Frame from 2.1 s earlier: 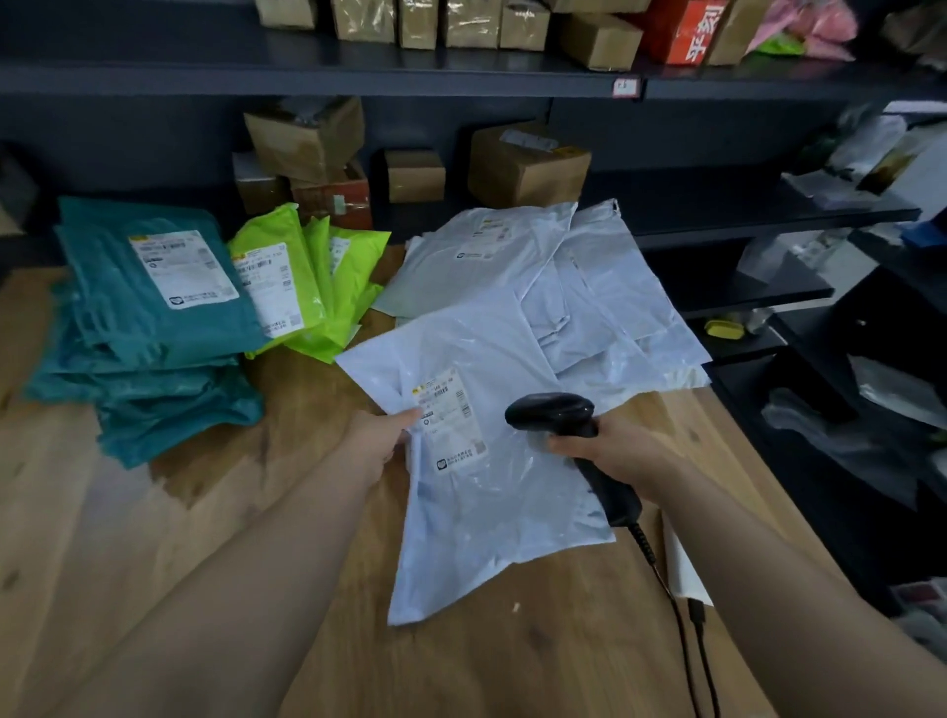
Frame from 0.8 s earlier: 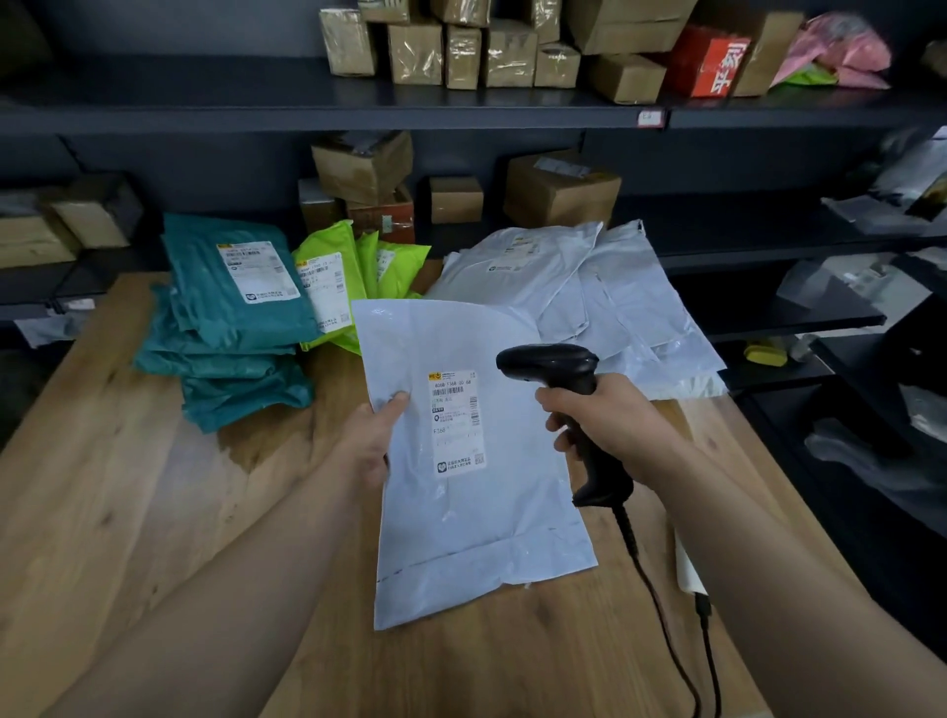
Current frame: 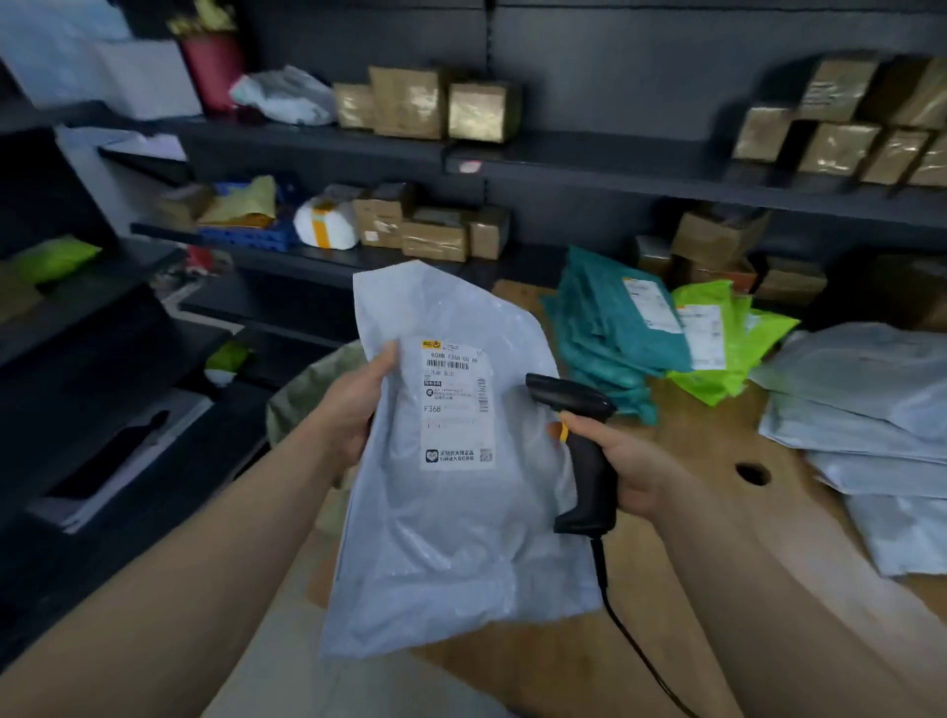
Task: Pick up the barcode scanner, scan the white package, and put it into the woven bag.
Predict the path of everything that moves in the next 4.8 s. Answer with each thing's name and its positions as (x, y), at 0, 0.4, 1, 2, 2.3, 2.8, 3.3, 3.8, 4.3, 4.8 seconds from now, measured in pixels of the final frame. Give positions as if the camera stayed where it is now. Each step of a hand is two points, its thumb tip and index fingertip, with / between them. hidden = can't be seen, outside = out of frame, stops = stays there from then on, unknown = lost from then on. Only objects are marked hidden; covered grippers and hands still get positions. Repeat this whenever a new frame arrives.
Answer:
black barcode scanner: (584, 437) (373, 387) (328, 363) (371, 401) (383, 408) (384, 398) (366, 409) (296, 400) (342, 521) (754, 696)
white plastic mailer package: (451, 466) (254, 435) (241, 377) (322, 383) (333, 389) (339, 378) (324, 392) (324, 392) (324, 392) hidden
olive green woven bag: (308, 392) (308, 392) (308, 392) (399, 383) (424, 400) (390, 383) (389, 392) stops
left hand: (406, 344)/(428, 362) (213, 392)/(222, 388) (223, 369)/(232, 369) (308, 401)/(315, 399) (333, 399)/(339, 400) (303, 382)/(308, 373) (292, 383)/(299, 379) (267, 363)/(273, 366) (322, 422)/(343, 419) (581, 508)/(591, 494)
right hand: (560, 416)/(548, 436) (342, 368)/(350, 386) (310, 346)/(318, 365) (361, 387)/(372, 401) (372, 394)/(386, 407) (377, 377)/(392, 396) (354, 399)/(364, 409) (283, 399)/(286, 409) (328, 505)/(339, 521) (696, 654)/(719, 674)

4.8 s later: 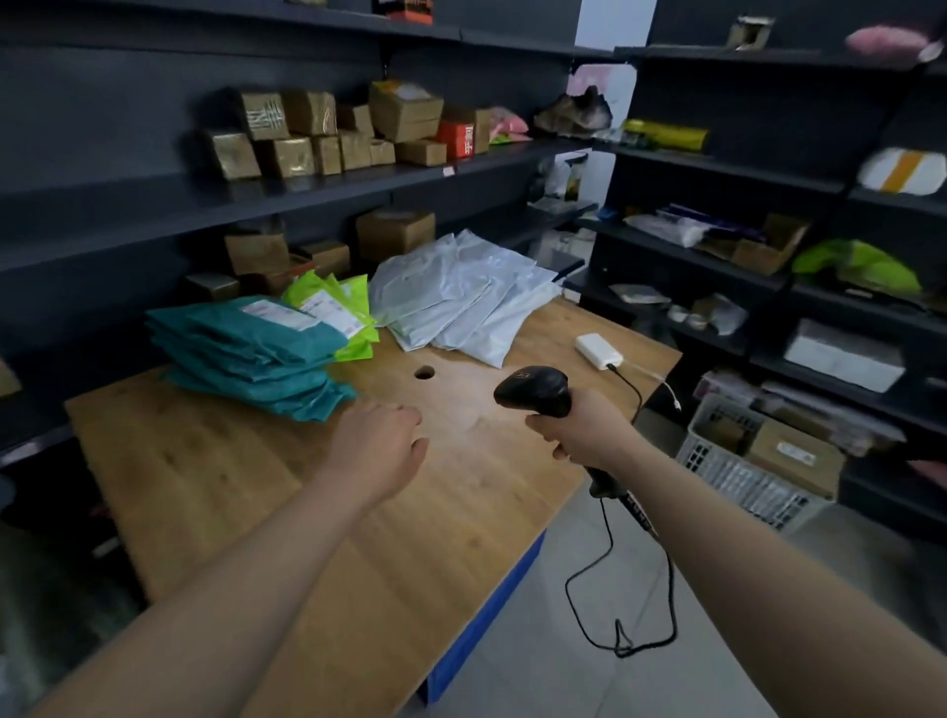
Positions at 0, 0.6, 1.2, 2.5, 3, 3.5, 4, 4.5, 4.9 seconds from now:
black barcode scanner: (550, 407) (540, 259) (504, 257) (492, 299) (505, 304) (513, 293) stops
white plastic mailer package: (422, 278) (422, 278) (422, 278) (457, 310) (459, 354) (470, 339) (463, 343) stops
left hand: (425, 432)/(416, 425) (452, 290)/(441, 289) (437, 300)/(431, 300) (497, 344)/(500, 338) (431, 353)/(398, 356) (437, 317)/(427, 322) (424, 324)/(418, 329) (422, 327)/(422, 327) (422, 328)/(418, 333)
right hand: (528, 418)/(536, 418) (528, 265)/(535, 272) (494, 259)/(496, 265) (483, 303)/(486, 310) (497, 311)/(502, 317) (505, 299)/(509, 306) (501, 289)/(509, 295) (500, 291)/(508, 297) (503, 293)/(517, 296)

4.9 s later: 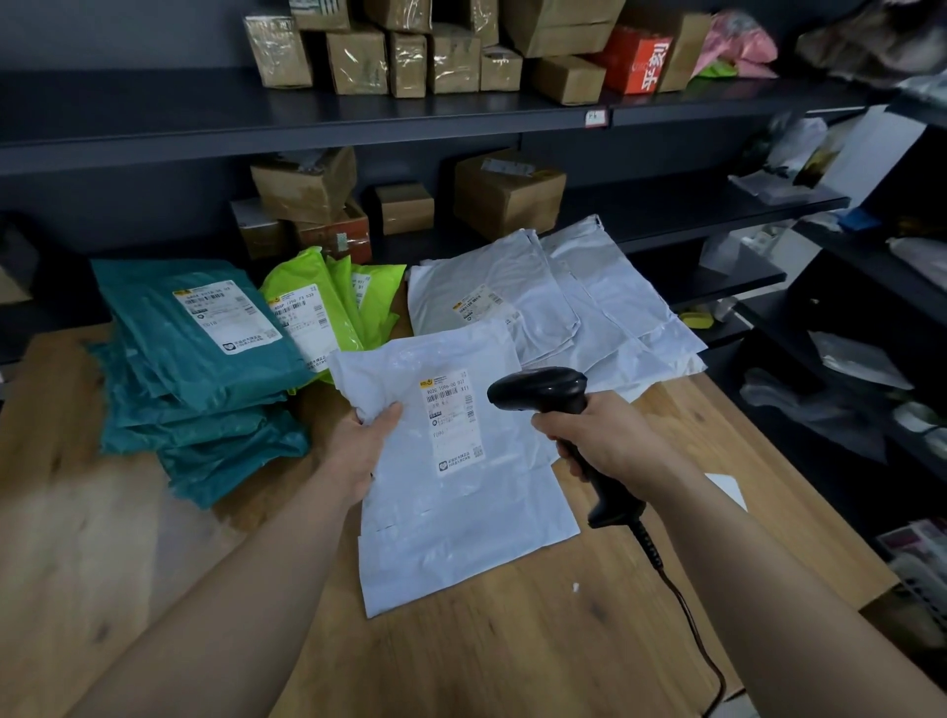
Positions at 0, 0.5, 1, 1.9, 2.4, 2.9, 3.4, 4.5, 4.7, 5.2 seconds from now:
black barcode scanner: (562, 415) (491, 431) (1, 699) outside outside outside outside outside outside (601, 363)
white plastic mailer package: (456, 459) (374, 476) outside outside outside outside outside hidden hidden hidden
left hand: (403, 406)/(405, 405) (317, 428)/(321, 418) outside outside outside outside outside outside/(129, 717) (300, 595)/(310, 552) (442, 381)/(431, 366)
right hand: (539, 420)/(562, 440) (456, 439)/(474, 461) outside outside outside outside outside outside outside (571, 360)/(582, 383)

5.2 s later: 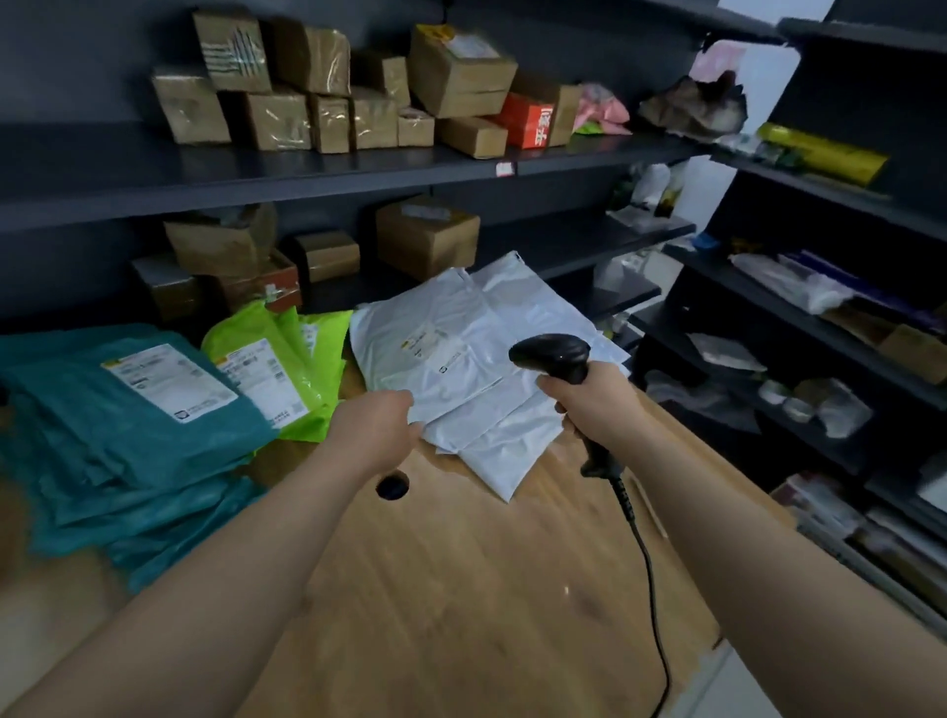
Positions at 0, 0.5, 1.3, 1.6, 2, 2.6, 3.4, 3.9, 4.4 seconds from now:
black barcode scanner: (568, 379) (519, 329) (548, 370) (549, 428) (542, 466) (525, 515) (500, 517) (488, 519) (459, 536)
white plastic mailer package: (432, 343) (432, 343) (463, 408) (474, 490) (465, 514) (404, 537) (375, 551) (360, 586) (368, 649)
left hand: (421, 417)/(405, 404) (403, 389)/(387, 392) (417, 449)/(414, 446) (434, 511)/(400, 495) (400, 513)/(395, 505) (363, 536)/(354, 527) (322, 528)/(317, 523) (240, 573)/(247, 586) (283, 664)/(259, 667)
right hand: (543, 380)/(554, 399) (500, 333)/(513, 342) (527, 374)/(534, 388) (533, 437)/(546, 446) (527, 472)/(549, 485) (504, 527)/(524, 541) (475, 529)/(491, 541) (464, 529)/(470, 536) (429, 547)/(433, 553)

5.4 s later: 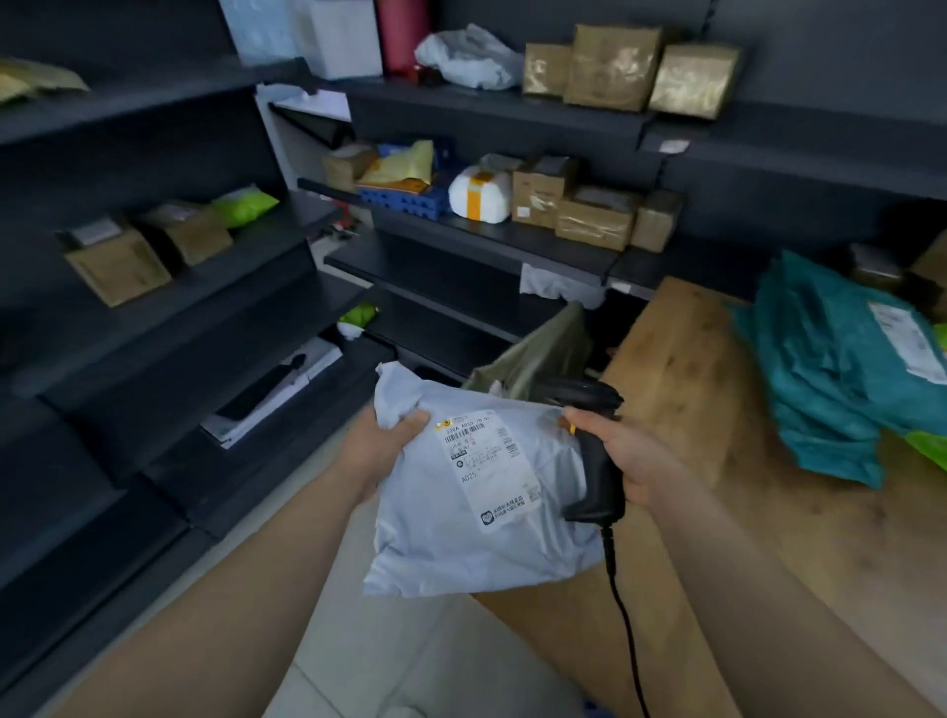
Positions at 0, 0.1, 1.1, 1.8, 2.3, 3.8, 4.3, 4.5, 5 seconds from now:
black barcode scanner: (592, 432) (548, 409) (490, 342) (512, 393) (508, 393) (491, 396) (486, 368) (475, 356) (534, 473)
white plastic mailer package: (481, 486) (447, 463) (443, 357) (483, 411) (475, 404) (456, 396) (462, 386) (462, 386) hidden
olive green woven bag: (540, 360) (540, 360) (540, 360) (540, 360) (540, 380) (507, 361) (501, 369) (485, 363) (510, 369)
left hand: (431, 411)/(420, 409) (396, 402)/(382, 396) (426, 330)/(429, 332) (468, 402)/(467, 411) (461, 391)/(457, 398) (421, 339)/(429, 328) (423, 338)/(432, 336) (435, 323)/(444, 324) (513, 364)/(524, 367)
right hand: (560, 412)/(557, 426) (516, 389)/(518, 404) (483, 334)/(481, 341) (501, 391)/(500, 400) (500, 391)/(497, 396) (478, 385)/(489, 400) (473, 361)/(481, 367) (461, 354)/(461, 361) (516, 452)/(532, 463)

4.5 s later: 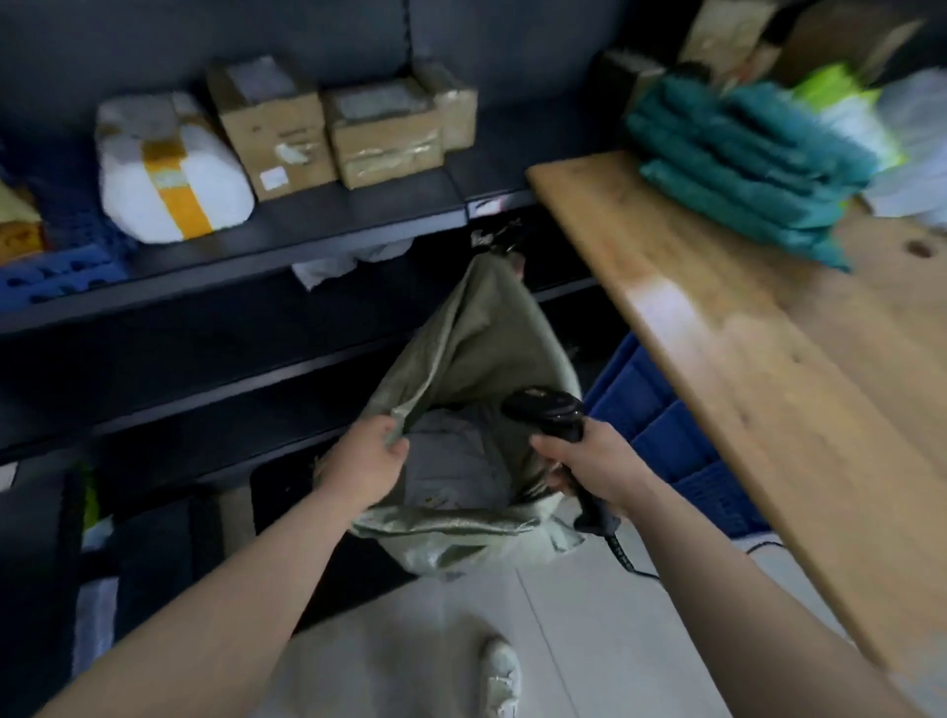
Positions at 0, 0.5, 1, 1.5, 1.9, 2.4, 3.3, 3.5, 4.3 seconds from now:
black barcode scanner: (561, 431) outside outside outside outside outside outside outside outside
white plastic mailer package: (914, 148) (914, 148) (914, 148) (914, 148) (914, 148) (919, 144) outside outside outside
olive green woven bag: (473, 415) (504, 394) (504, 394) hidden hidden hidden hidden hidden hidden
left hand: (406, 436)/(403, 423) (830, 416)/(794, 403) outside outside outside (892, 206)/(873, 203) outside outside outside
right hand: (534, 445)/(546, 453) outside outside outside outside outside outside outside outside

